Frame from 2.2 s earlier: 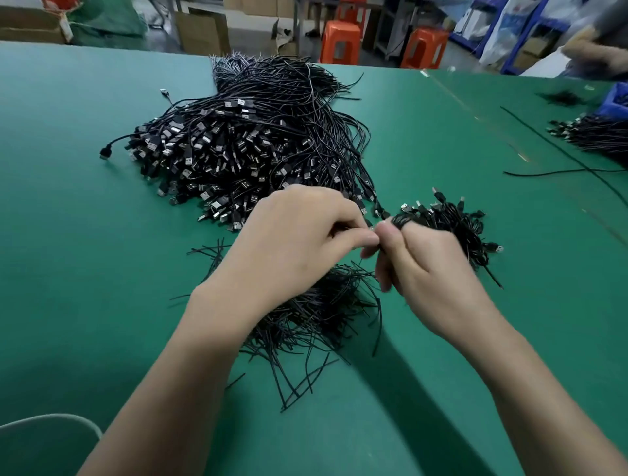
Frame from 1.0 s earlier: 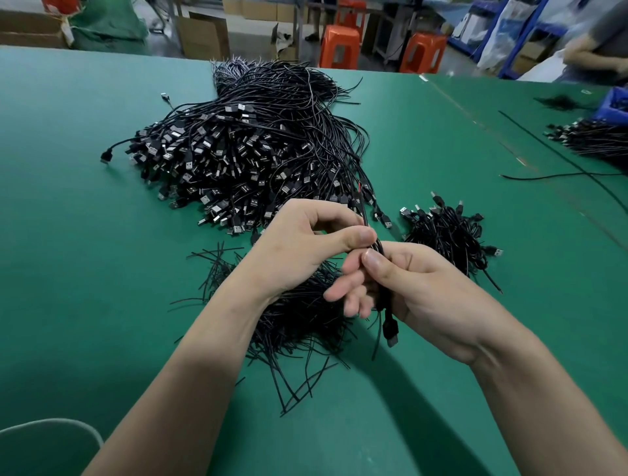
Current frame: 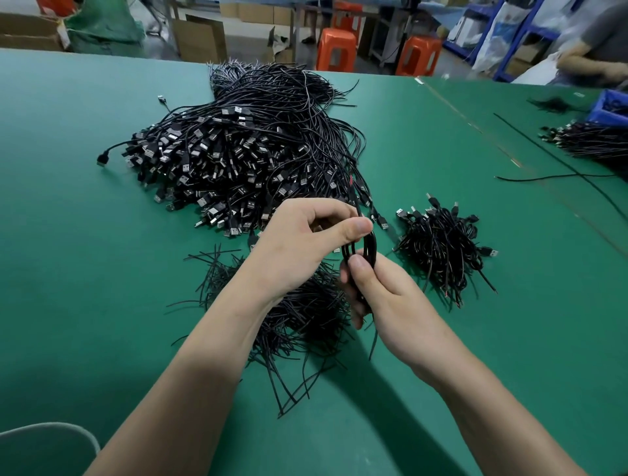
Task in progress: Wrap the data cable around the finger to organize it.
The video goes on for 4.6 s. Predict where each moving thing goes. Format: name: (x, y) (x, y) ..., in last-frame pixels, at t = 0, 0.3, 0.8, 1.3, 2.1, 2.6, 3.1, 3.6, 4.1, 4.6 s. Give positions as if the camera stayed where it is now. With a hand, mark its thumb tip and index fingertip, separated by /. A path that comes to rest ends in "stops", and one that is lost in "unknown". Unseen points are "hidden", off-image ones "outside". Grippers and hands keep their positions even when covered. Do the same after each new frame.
black USB data cable: (360, 251) (366, 241) (358, 276) (358, 258) (391, 215) (379, 231) (364, 219) (367, 220) (370, 233) (369, 241)
left hand: (367, 221)/(360, 238) (350, 206)/(335, 180) (362, 262)/(340, 289) (357, 243)/(332, 277) (365, 222)/(375, 254) (348, 208)/(346, 232) (356, 222)/(361, 254) (368, 210)/(382, 218) (307, 283)/(308, 278) (298, 268)/(300, 279)
right hand: (350, 255)/(341, 284) (359, 246)/(375, 272) (361, 273)/(380, 275) (363, 257)/(380, 263) (372, 218)/(351, 213) (376, 222)/(353, 245) (358, 223)/(356, 264) (368, 228)/(356, 257) (370, 243)/(378, 277) (370, 251)/(380, 283)

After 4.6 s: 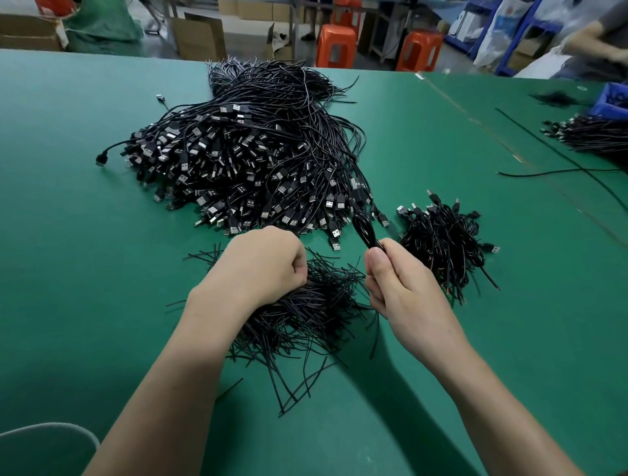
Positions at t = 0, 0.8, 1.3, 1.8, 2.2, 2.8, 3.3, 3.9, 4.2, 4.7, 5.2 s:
black USB data cable: (369, 238) (363, 230) (379, 220) (364, 231) (365, 236) (359, 233) (366, 235) (372, 234) (369, 235) (356, 248) (360, 250)
black twist tie: hidden (357, 235) (359, 232) (358, 239) (382, 236) (377, 233) (378, 229) (379, 242) (386, 239) (373, 237) (370, 237)
left hand: (297, 266)/(300, 277) (352, 232)/(360, 236) (343, 234)/(369, 219) (355, 239)/(358, 249) (370, 247)/(381, 245) (365, 244)/(366, 253) (364, 244)/(370, 243) (373, 244)/(385, 249) (376, 254)/(382, 257) (365, 250)/(366, 251) (370, 245)/(370, 248)
right hand: (369, 248)/(380, 281) (361, 237)/(361, 266) (377, 229)/(363, 262) (361, 239)/(352, 274) (361, 245)/(354, 286) (355, 255)/(358, 281) (364, 246)/(373, 278) (370, 251)/(379, 281) (367, 254)/(379, 284) (373, 245)/(386, 231) (374, 230)/(383, 244)

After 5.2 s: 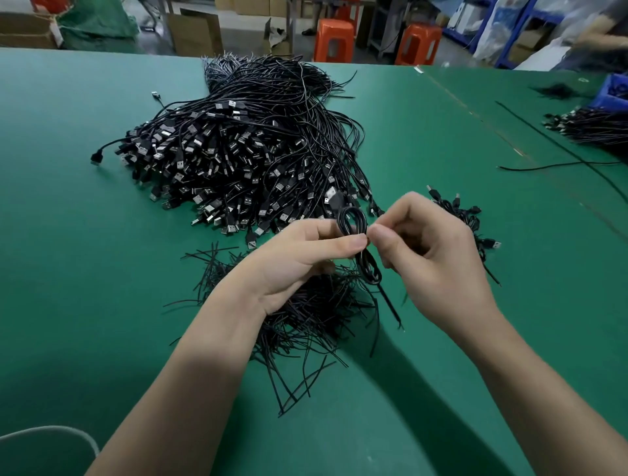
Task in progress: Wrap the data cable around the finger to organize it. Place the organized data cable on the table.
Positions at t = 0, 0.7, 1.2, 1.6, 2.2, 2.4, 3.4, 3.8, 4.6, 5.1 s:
black USB data cable: (358, 247) (365, 213) (380, 221) (374, 232) (382, 221) (380, 225) (395, 264) (437, 226) (435, 228) hidden
black twist tie: (368, 235) (373, 214) (388, 222) (378, 224) (384, 225) (384, 232) hidden hidden hidden hidden
black USB data cable: hidden hidden hidden hidden hidden hidden hidden hidden (308, 142) (376, 204)
left hand: (368, 243)/(368, 245) (366, 225)/(354, 195) (363, 232)/(386, 210) (371, 236)/(360, 214) (357, 233)/(380, 208) (359, 205)/(374, 226) (373, 246)/(401, 240) (342, 224)/(357, 210) (303, 156)/(297, 156) (376, 260)/(356, 262)
right hand: (372, 227)/(381, 241) (378, 208)/(386, 223) (382, 218)/(389, 219) (381, 208)/(393, 223) (383, 227)/(393, 231) (382, 227)/(387, 238) (385, 245)/(393, 250) (438, 201)/(447, 205) (418, 197)/(416, 197) (379, 188)/(337, 207)

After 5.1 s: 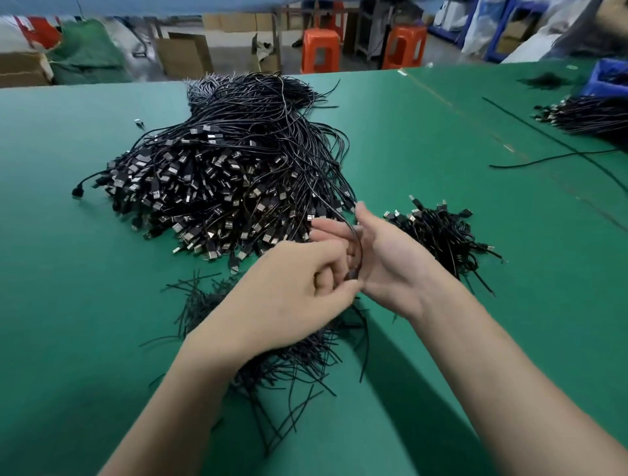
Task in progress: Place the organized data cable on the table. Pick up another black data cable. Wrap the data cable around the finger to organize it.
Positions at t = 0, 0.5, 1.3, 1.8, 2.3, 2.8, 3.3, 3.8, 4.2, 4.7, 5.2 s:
black USB data cable: (348, 226) (356, 295) (354, 271) (381, 199) (387, 255) (368, 219) (325, 294) (329, 278) (333, 299) (324, 266) (324, 263)
left hand: (353, 285)/(331, 289) (318, 253)/(348, 236) (323, 233)/(347, 225) (345, 244)/(337, 258) (333, 248)/(362, 258) (336, 254)/(321, 263) (343, 264)/(330, 217) (329, 246)/(332, 267) (316, 260)/(319, 255) (319, 233)/(320, 234) (318, 232)/(320, 243)
right hand: (355, 206)/(312, 229) (325, 251)/(339, 296) (340, 235)/(321, 271) (355, 211)/(350, 238) (372, 209)/(327, 227) (346, 225)/(337, 245) (336, 263)/(291, 320) (318, 283)/(283, 302) (318, 274)/(292, 293) (331, 258)/(328, 258) (327, 276)/(337, 280)

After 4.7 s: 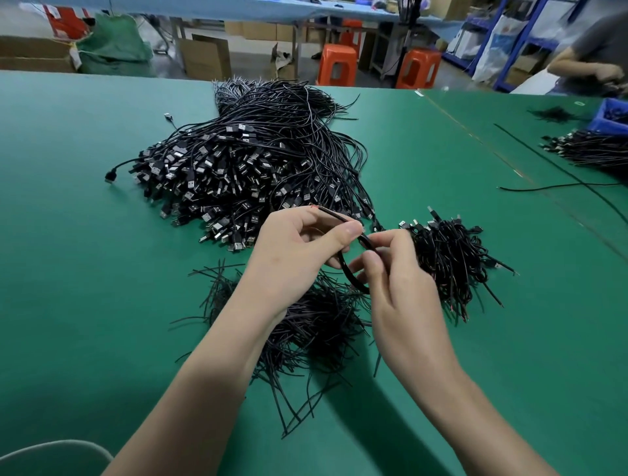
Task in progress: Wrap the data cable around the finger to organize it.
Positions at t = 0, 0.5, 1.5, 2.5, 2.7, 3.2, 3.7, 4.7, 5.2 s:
black USB data cable: (359, 259) (356, 258) (345, 303) (359, 286) (357, 278) (366, 268) (371, 240) (348, 237) (355, 256)
left hand: (356, 229)/(358, 230) (354, 228)/(356, 238) (361, 280)/(339, 325) (366, 296)/(349, 320) (369, 280)/(350, 305) (363, 257)/(352, 284) (358, 240)/(361, 275) (351, 241)/(352, 275) (356, 233)/(353, 263)
right hand: (368, 252)/(363, 252) (354, 271)/(367, 274) (381, 280)/(368, 289) (383, 293)/(388, 287) (370, 273)/(378, 277) (368, 264)/(373, 258) (370, 236)/(334, 263) (344, 243)/(347, 279) (352, 244)/(338, 270)

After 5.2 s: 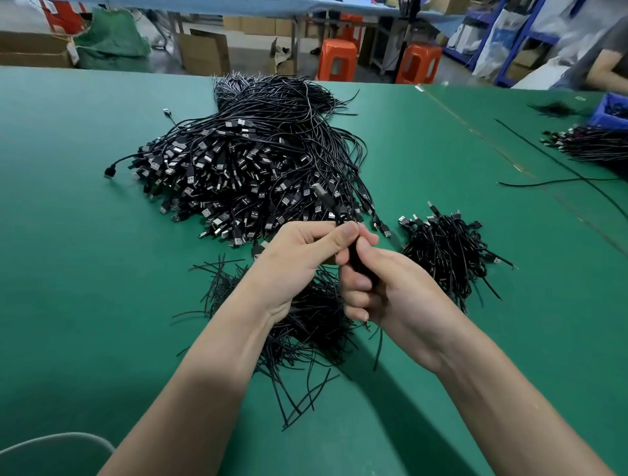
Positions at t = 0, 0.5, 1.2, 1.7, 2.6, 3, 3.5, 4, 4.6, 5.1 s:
black USB data cable: (355, 250) (365, 247) (366, 269) (360, 265) (364, 252) (373, 245) (372, 252) (373, 255) stops
black twist tie: hidden hidden hidden (307, 282) (356, 256) (352, 252) (365, 261) (367, 263) (388, 266) (384, 259)
left hand: (355, 228)/(353, 257) (336, 253)/(340, 250) (312, 302)/(307, 301) (304, 282)/(299, 282) (349, 258)/(363, 251) (346, 249)/(365, 249) (369, 257)/(366, 268) (372, 268)/(377, 264) (378, 269)/(385, 269) (380, 259)/(382, 269)
right hand: (352, 238)/(338, 264) (364, 257)/(363, 288) (364, 276)/(363, 309) (356, 274)/(354, 304) (362, 257)/(357, 287) (368, 251)/(362, 280) (367, 259)/(362, 290) (371, 259)/(368, 294) (369, 265)/(366, 302) (379, 268)/(367, 290)

